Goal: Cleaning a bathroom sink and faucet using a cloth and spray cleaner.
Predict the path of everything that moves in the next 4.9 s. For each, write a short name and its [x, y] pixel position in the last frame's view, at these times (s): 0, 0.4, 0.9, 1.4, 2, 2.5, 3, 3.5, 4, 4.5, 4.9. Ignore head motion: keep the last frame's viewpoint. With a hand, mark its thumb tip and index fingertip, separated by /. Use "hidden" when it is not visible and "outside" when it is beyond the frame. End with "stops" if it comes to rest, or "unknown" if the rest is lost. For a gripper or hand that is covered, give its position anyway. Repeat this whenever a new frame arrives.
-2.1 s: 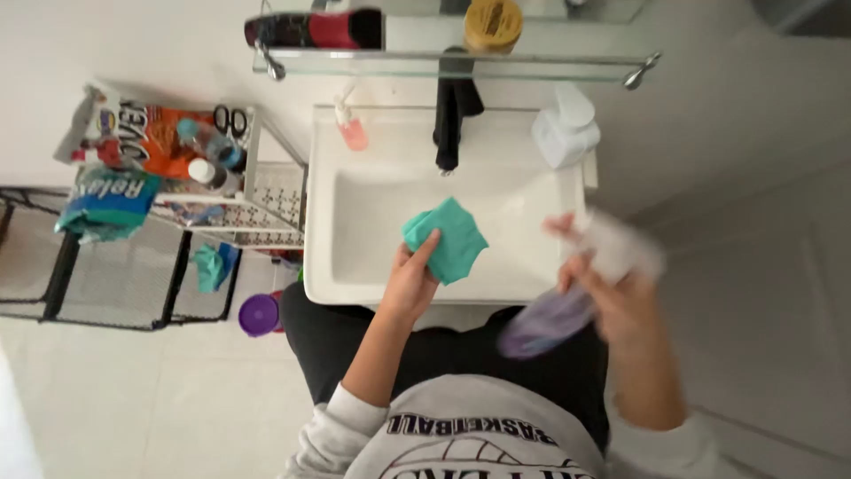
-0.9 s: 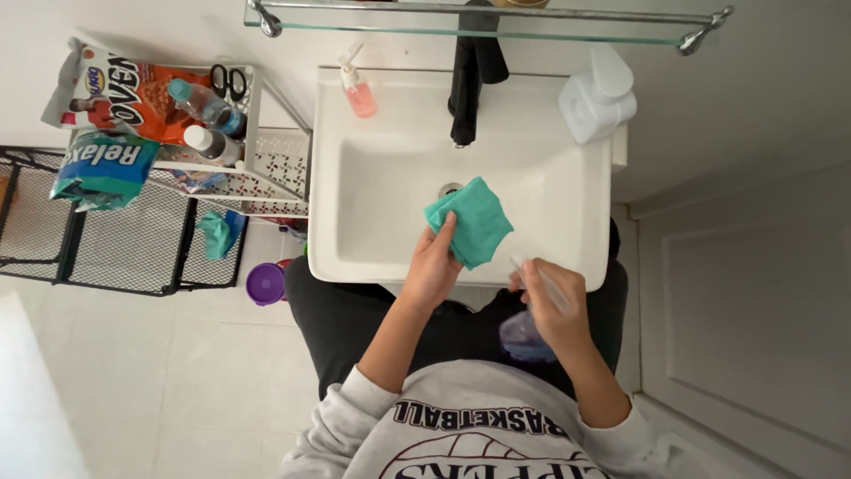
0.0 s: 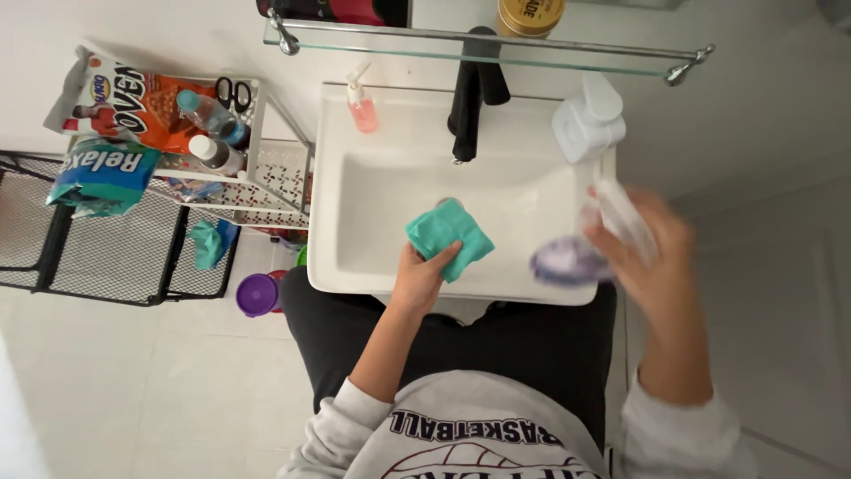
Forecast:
teal cleaning cloth: [449, 237] [429, 242] [438, 225] [435, 218] [514, 229] [588, 233] [584, 263] [403, 272] [558, 272] [414, 305] [459, 255]
purple spray cleaner bottle: [585, 253] [688, 196] hidden hidden outside stops
left hand: [455, 242]/[449, 224] [428, 236]/[430, 231] [428, 220]/[431, 215] [427, 220]/[430, 213] [468, 246]/[466, 232] [387, 237]/[393, 233] [380, 231]/[385, 229] [318, 233]/[321, 231] [327, 225]/[332, 222] [261, 241]/[263, 241] [243, 257]/[245, 254]
right hand: [593, 226]/[596, 198] [731, 133]/[731, 129] unknown

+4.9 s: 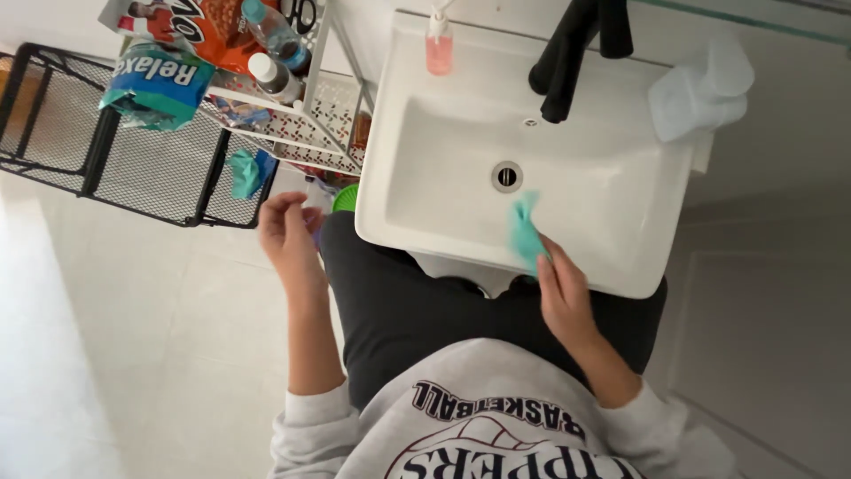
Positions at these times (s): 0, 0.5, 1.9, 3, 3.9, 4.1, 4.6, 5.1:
teal cleaning cloth: [527, 232] [446, 238] [416, 46] [494, 54] [474, 38] [475, 41] [516, 89] [592, 85]
left hand: [296, 201]/[298, 198] [315, 197]/[319, 195] [339, 229]/[343, 227] [389, 187]/[373, 167] [389, 170]/[366, 155] [389, 170]/[366, 156] stops
right hand: [536, 259]/[528, 236] [451, 270]/[424, 249] [381, 86]/[399, 39] [463, 82]/[466, 49] [445, 74]/[444, 41] [447, 75]/[446, 40] [500, 118]/[495, 89] [556, 106]/[563, 75]

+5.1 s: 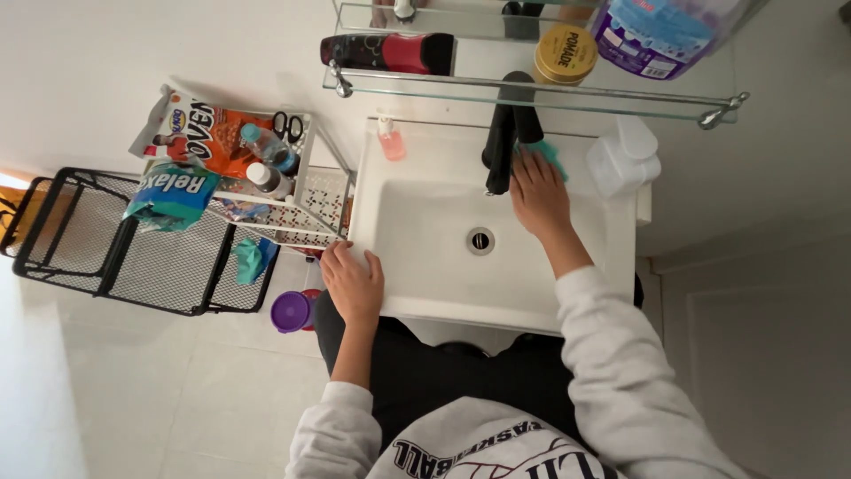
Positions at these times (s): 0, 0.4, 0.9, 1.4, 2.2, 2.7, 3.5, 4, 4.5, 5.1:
teal cleaning cloth: [540, 161] [552, 151] [561, 173] [543, 160] [566, 205] [610, 230] [588, 314] [448, 301] [596, 314] [594, 279]
right hand: [513, 180]/[514, 155] [522, 171]/[534, 145] [535, 192]/[543, 164] [510, 177]/[514, 150] [571, 208]/[567, 196] [584, 250]/[606, 220] [557, 336]/[577, 301] [433, 332]/[436, 292] [611, 328]/[609, 308] [612, 280]/[612, 269]

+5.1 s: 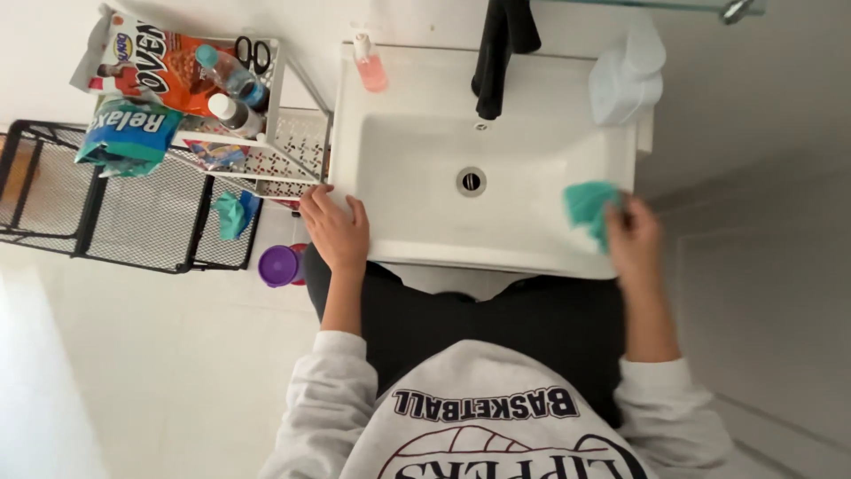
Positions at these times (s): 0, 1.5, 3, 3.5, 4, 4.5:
teal cleaning cloth: [592, 212] [606, 198] [561, 121] [473, 72] [488, 92] [487, 137]
right hand: [610, 211]/[611, 200] [566, 220]/[592, 186] [547, 130]/[543, 127] [458, 114]/[456, 102] [517, 53]/[492, 54] [516, 83]/[490, 111]

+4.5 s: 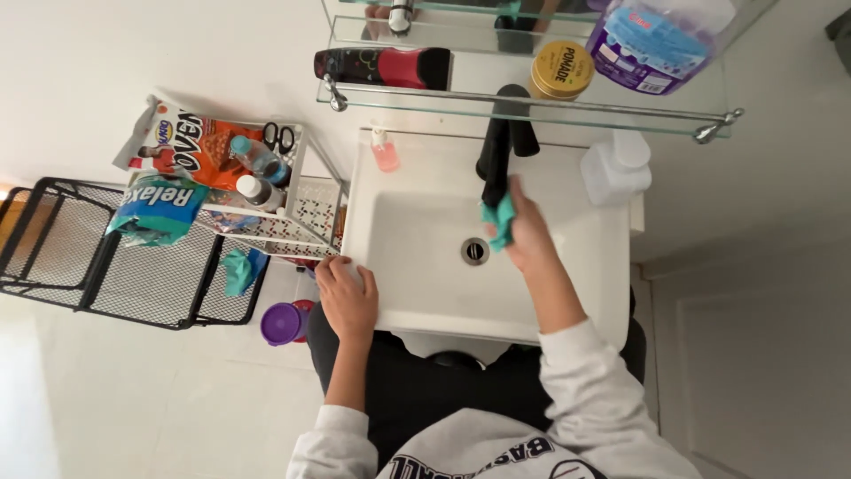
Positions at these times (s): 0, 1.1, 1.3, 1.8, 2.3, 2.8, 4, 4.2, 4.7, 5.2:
teal cleaning cloth: [499, 221] [582, 146] [512, 94] [505, 88] [521, 180] [552, 203] [649, 272] [619, 271] [608, 299] [588, 303]
right hand: [527, 175]/[502, 198] [587, 139]/[592, 125] [541, 110]/[543, 91] [507, 103]/[506, 89] [521, 164]/[508, 168] [584, 185]/[566, 177] [649, 275]/[644, 257] [631, 294]/[626, 269] [605, 261]/[612, 238] [584, 270]/[589, 252]

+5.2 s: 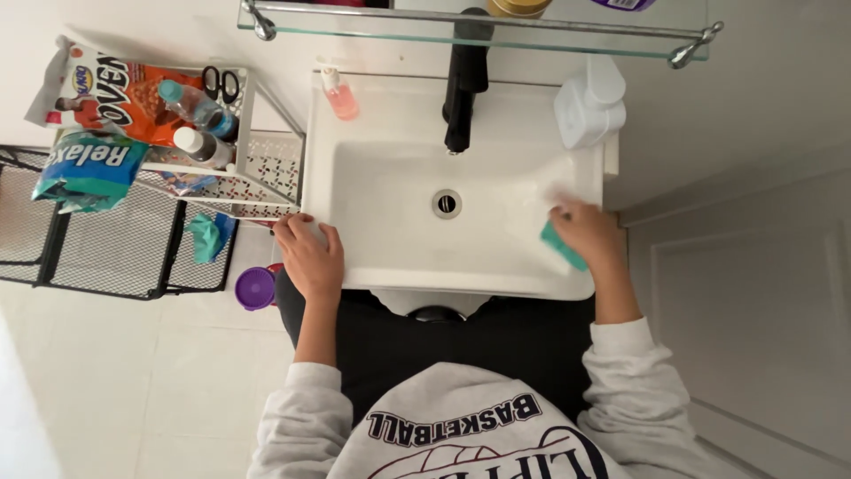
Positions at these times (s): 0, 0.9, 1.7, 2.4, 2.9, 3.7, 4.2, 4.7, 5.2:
teal cleaning cloth: [561, 243] [560, 248] [588, 172] [588, 167] [583, 242] [528, 282] [406, 270] [417, 274] [326, 249]
left hand: [323, 225]/[306, 219] [320, 226]/[304, 219] [320, 224]/[304, 219] [319, 225]/[304, 221] [321, 223]/[305, 219] [321, 222]/[305, 218] [385, 265]/[378, 249] [462, 306]/[439, 258] [363, 266]/[339, 230]
right hand: [556, 209]/[562, 191] [548, 226]/[550, 207] [573, 200]/[580, 172] [572, 192]/[581, 162] [568, 271]/[574, 240] [522, 302]/[521, 270] [403, 303]/[404, 263] [463, 308]/[459, 259] [531, 267]/[540, 236]

